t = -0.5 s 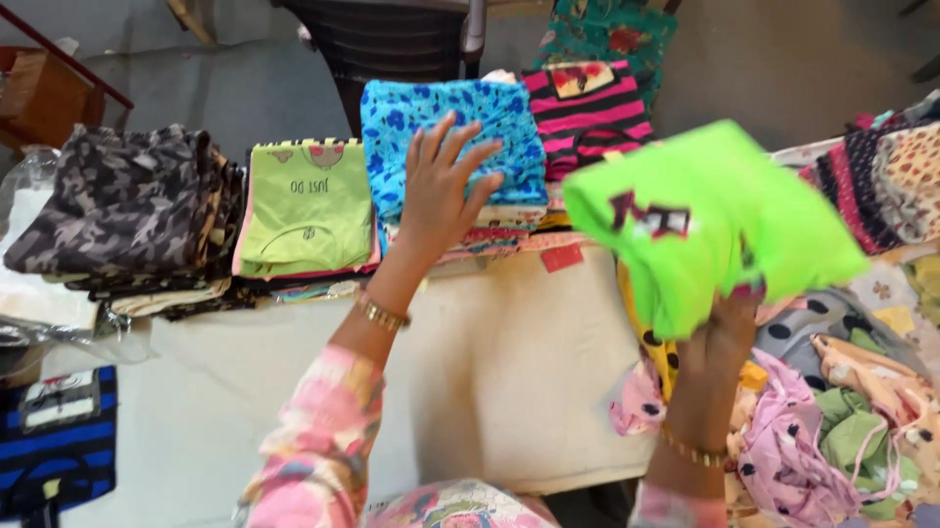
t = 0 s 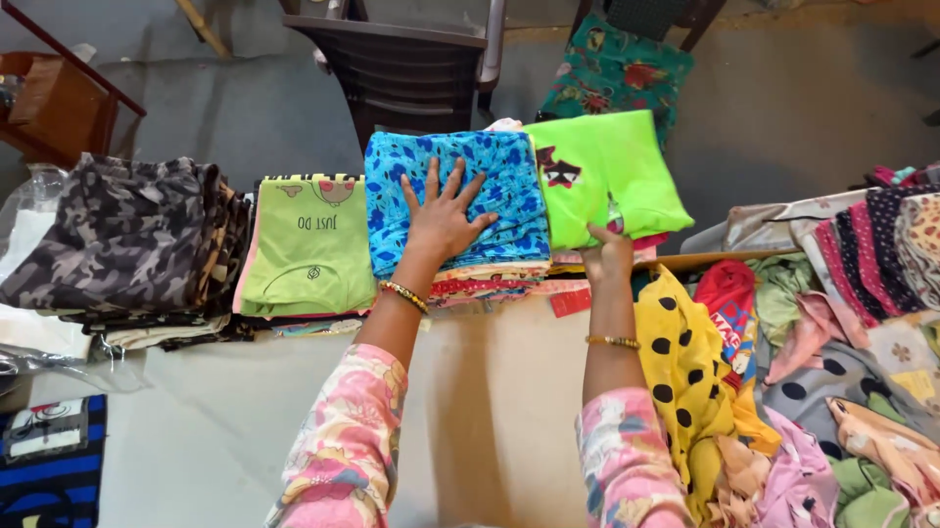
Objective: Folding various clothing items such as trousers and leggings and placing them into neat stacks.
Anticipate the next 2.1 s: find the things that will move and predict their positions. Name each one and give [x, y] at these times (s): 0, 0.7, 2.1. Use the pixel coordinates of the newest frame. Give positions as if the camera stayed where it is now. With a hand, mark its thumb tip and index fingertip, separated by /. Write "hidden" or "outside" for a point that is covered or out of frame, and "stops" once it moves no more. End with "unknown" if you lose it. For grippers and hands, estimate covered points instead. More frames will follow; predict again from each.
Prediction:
left hand: [495, 211]/[481, 169] [492, 210]/[478, 168] [288, 486]/[266, 456]
right hand: [594, 217]/[608, 192] [590, 232]/[610, 221] [439, 438]/[436, 401]

